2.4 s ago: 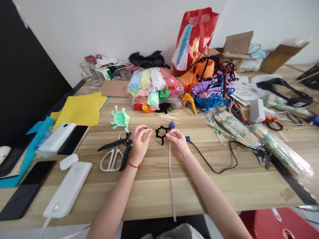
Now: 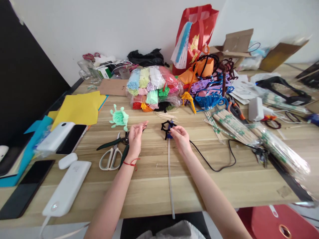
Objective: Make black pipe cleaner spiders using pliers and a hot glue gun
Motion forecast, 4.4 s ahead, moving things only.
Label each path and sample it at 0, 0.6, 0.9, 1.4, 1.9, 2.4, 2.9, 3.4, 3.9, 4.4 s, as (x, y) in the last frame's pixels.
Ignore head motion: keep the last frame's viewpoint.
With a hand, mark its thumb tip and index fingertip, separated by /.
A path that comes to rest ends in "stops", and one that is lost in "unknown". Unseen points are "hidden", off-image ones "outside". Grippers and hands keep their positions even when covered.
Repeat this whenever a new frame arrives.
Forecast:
left hand: (141, 127)/(142, 127) (161, 139)/(160, 138) (159, 137)/(157, 138) (154, 133)/(153, 133) (158, 136)/(156, 136) (156, 134)/(154, 134) (156, 135)/(155, 136) (157, 136)/(157, 134) (149, 131)/(150, 136) (161, 141)/(159, 142)

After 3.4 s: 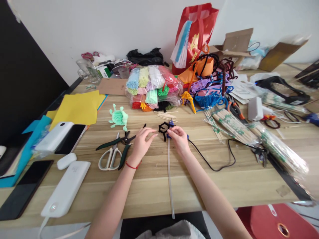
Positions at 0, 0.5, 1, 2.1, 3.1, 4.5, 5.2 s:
left hand: (157, 136)/(157, 134) (149, 131)/(150, 136) (161, 141)/(159, 142) (154, 132)/(154, 134) (160, 138)/(160, 135) (153, 131)/(151, 132) (153, 134)/(149, 131)

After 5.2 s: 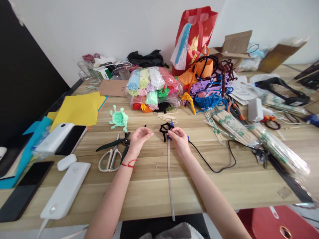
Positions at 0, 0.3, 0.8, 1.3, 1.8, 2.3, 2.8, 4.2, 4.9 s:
left hand: (153, 135)/(149, 132) (152, 134)/(149, 132) (150, 132)/(146, 131) (151, 133)/(148, 131) (152, 134)/(148, 131) (151, 132)/(147, 135) (148, 129)/(145, 133) (150, 132)/(144, 135) (150, 132)/(147, 133)

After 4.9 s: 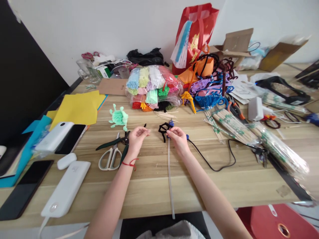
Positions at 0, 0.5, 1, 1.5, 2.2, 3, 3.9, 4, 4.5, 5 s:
black pipe cleaner ring with legs: (164, 129) (165, 129) (165, 129) (165, 130) (160, 132) (160, 131) (150, 124) (151, 124) stops
blue hot glue gun: (171, 125) (171, 125) (171, 125) (171, 125) (171, 125) (171, 125) (177, 127) (175, 129) (172, 133) (171, 133)
left hand: (150, 131)/(147, 132) (150, 131)/(148, 126) (146, 128)/(143, 128) (151, 131)/(150, 129) (159, 139)/(159, 138) (158, 136)/(158, 136) (152, 132)/(150, 131) (153, 132)/(150, 132) stops
right hand: (168, 132)/(172, 132) (168, 132)/(172, 132) (168, 132)/(172, 132) (168, 132)/(172, 132) (164, 136)/(168, 136) (167, 133)/(168, 131) (176, 129)/(177, 121) (177, 127)/(173, 127) (174, 129)/(169, 133) (173, 129)/(169, 134)

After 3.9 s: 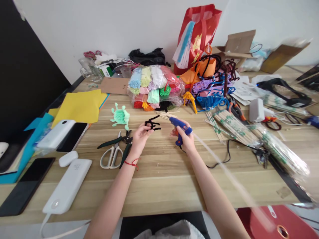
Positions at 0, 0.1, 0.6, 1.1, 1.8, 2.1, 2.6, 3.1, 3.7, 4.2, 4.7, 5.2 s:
black pipe cleaner ring with legs: (152, 123) (153, 124) (155, 125) (155, 125) (154, 125) (154, 125) (152, 124) (141, 121) (135, 119) (150, 125) (155, 128) (155, 127)
blue hot glue gun: (179, 127) (177, 129) (174, 132) (173, 132) (174, 132) (174, 132) (174, 129) (172, 131) (172, 128) stops
short black pipe cleaner piece: (147, 124) (147, 124) (147, 124) (147, 124) (147, 124) (147, 124) (147, 124) (147, 124) (147, 124) (159, 138) (164, 133) (162, 129)
left hand: (154, 131)/(151, 131) (154, 131)/(152, 131) (156, 132)/(153, 131) (156, 132)/(153, 132) (156, 132)/(153, 131) (155, 132)/(153, 131) (151, 128)/(149, 128) (136, 123)/(138, 123) (126, 122)/(131, 122) (147, 128)/(146, 128) (153, 132)/(152, 132) (153, 132)/(152, 130)
right hand: (178, 128)/(178, 121) (179, 127)/(175, 126) (175, 128)/(170, 133) (175, 129)/(170, 133) (175, 128)/(172, 136) (175, 129)/(172, 135) (170, 132)/(172, 123) (178, 139)/(173, 126) (145, 134)/(140, 133) (160, 137)/(161, 134) (167, 131)/(167, 127) (165, 131)/(164, 129)

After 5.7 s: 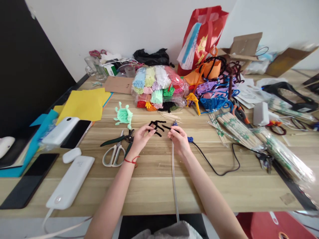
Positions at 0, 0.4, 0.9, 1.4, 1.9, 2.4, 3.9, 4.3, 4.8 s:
black pipe cleaner ring with legs: (157, 127) (157, 127) (158, 128) (158, 128) (158, 128) (158, 128) (158, 130) (159, 129) (159, 134)
short black pipe cleaner piece: (172, 131) (170, 129) (169, 134) (167, 133) (168, 134) (166, 134) (164, 133) (164, 132) hidden
left hand: (155, 131)/(153, 131) (156, 131)/(154, 130) (157, 133)/(156, 131) (157, 134)/(157, 131) (157, 134)/(156, 131) (158, 134)/(157, 130) (158, 134)/(158, 132) (158, 134)/(156, 129) (161, 138)/(156, 127)
right hand: (171, 131)/(171, 128) (169, 131)/(170, 127) (166, 134)/(166, 134) (165, 134)/(165, 134) (166, 134)/(164, 134) (166, 134)/(162, 132) (166, 135)/(162, 133) (166, 135)/(164, 129) (169, 131)/(165, 127)

